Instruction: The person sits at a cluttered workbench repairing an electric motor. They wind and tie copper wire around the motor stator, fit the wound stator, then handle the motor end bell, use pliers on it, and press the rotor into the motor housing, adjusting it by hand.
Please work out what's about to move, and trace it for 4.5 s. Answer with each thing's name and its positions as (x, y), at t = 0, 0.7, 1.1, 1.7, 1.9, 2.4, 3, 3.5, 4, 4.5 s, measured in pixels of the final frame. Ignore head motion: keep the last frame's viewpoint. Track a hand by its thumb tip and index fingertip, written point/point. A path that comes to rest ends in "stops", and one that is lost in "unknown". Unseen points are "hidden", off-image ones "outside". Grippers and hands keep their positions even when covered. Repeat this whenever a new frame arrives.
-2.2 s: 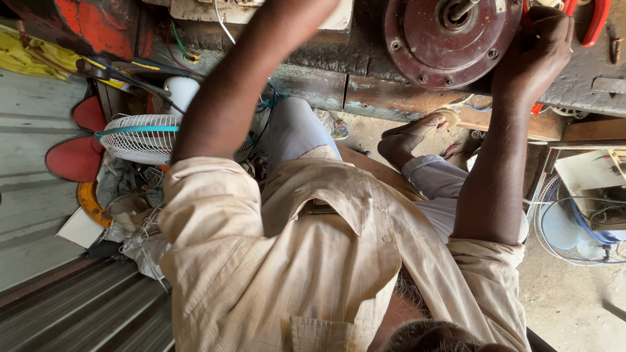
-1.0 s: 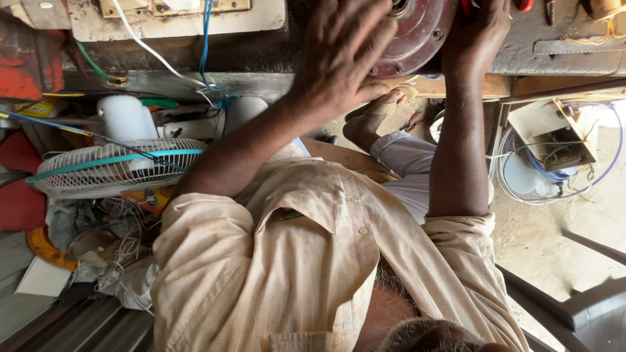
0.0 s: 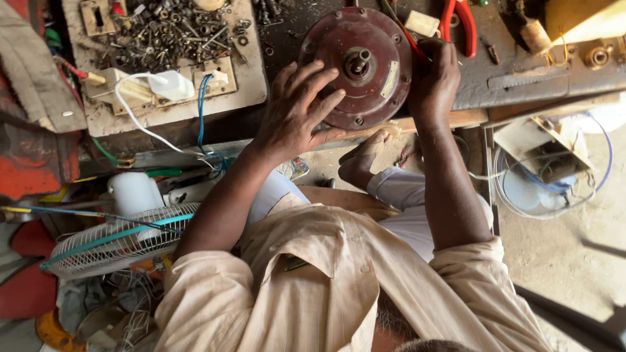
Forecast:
red-handled screwdriver: (411, 41) (475, 83) (336, 184) (303, 182) (300, 178) (219, 195) (255, 187) (253, 184) (272, 173) hidden
left hand: (343, 135)/(342, 90) (358, 141)/(356, 100) (370, 138)/(375, 110) (367, 136)/(372, 116) (367, 137)/(372, 117) (368, 137)/(369, 108) (367, 139)/(372, 115) (365, 134)/(375, 116) (366, 137)/(371, 115) (359, 135)/(356, 98)
right hand: (422, 54)/(426, 46) (496, 53)/(555, 35) (428, 143)/(468, 122) (415, 138)/(453, 121) (416, 136)/(450, 119) (409, 106)/(410, 84) (396, 120)/(419, 109) (393, 120)/(411, 115) (408, 117)/(430, 97) (387, 113)/(391, 74)

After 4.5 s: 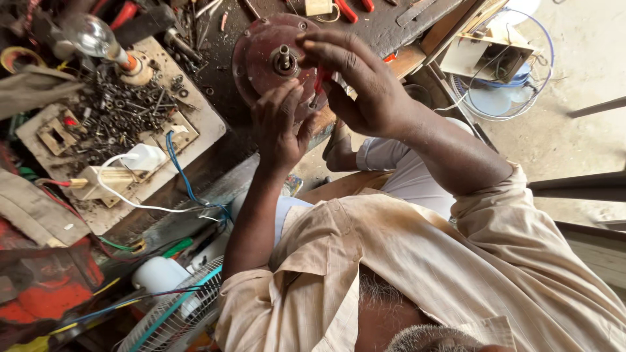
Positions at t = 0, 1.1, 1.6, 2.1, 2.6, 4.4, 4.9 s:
red-handled screwdriver: (322, 80) (324, 68) (321, 73) (321, 72) (324, 76) (319, 79) (323, 45)
left hand: (319, 115)/(299, 87) (319, 94)/(310, 92) (322, 99)/(315, 89) (322, 99)/(311, 88) (328, 96)/(311, 93) (318, 100)/(308, 89) (310, 111)/(308, 101)
right hand: (324, 79)/(305, 44) (315, 76)/(316, 33) (329, 74)/(329, 57) (327, 74)/(330, 53) (319, 77)/(331, 53) (327, 75)/(332, 55) outside

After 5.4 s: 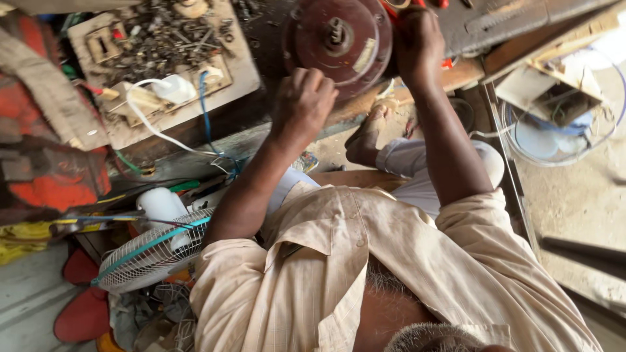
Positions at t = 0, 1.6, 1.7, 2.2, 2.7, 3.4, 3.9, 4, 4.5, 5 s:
right hand: (395, 20)/(406, 17) (399, 36)/(400, 28) (398, 35)/(401, 30) (390, 28)/(399, 21) (382, 39)/(391, 30) (385, 35)/(397, 27) (387, 36)/(396, 26) (390, 33)/(397, 25) (390, 31)/(400, 27) (392, 25)/(401, 21)

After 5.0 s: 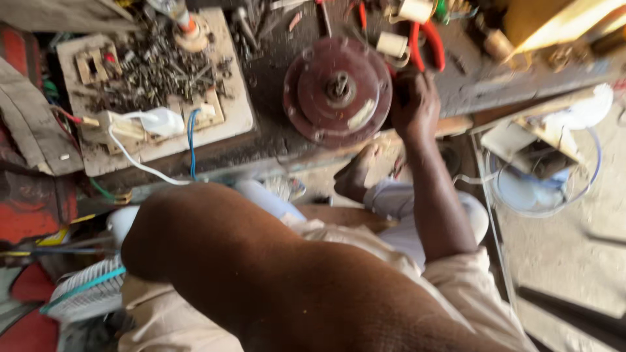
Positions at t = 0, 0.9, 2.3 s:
left hand: outside (342, 151)/(317, 101) (357, 144)/(332, 97)

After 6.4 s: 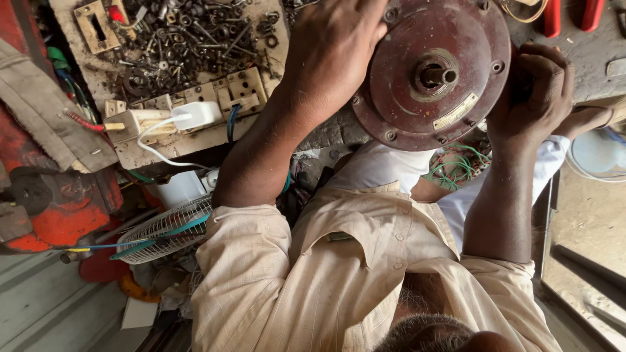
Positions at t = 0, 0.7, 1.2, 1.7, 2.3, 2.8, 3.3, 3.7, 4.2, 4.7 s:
maroon round motor cover: (430, 70) (434, 77) (429, 73) (490, 72) outside outside hidden hidden hidden hidden
left hand: (386, 23)/outside (423, 109)/outside (409, 33)/outside (373, 2)/outside (398, 0)/outside (418, 23)/outside (405, 44)/(411, 13) (405, 46)/(413, 8) (404, 45)/(414, 4) (406, 45)/(417, 4)
right hand: (506, 59)/(522, 58) (512, 81)/(535, 79) (440, 145)/(460, 118) (505, 140)/(587, 85) outside outside unknown

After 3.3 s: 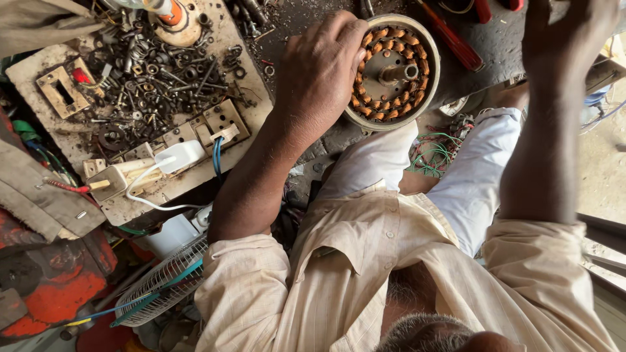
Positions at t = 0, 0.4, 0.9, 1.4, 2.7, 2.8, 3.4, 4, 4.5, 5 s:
left hand: (363, 49)/(363, 20) (363, 51)/(363, 16) (362, 50)/(362, 12) (364, 50)/(366, 12) (357, 50)/(362, 9) (357, 51)/(362, 9) (358, 53)/(361, 6) (356, 51)/(356, 7) (357, 53)/(351, 7) (350, 45)/(349, 6)

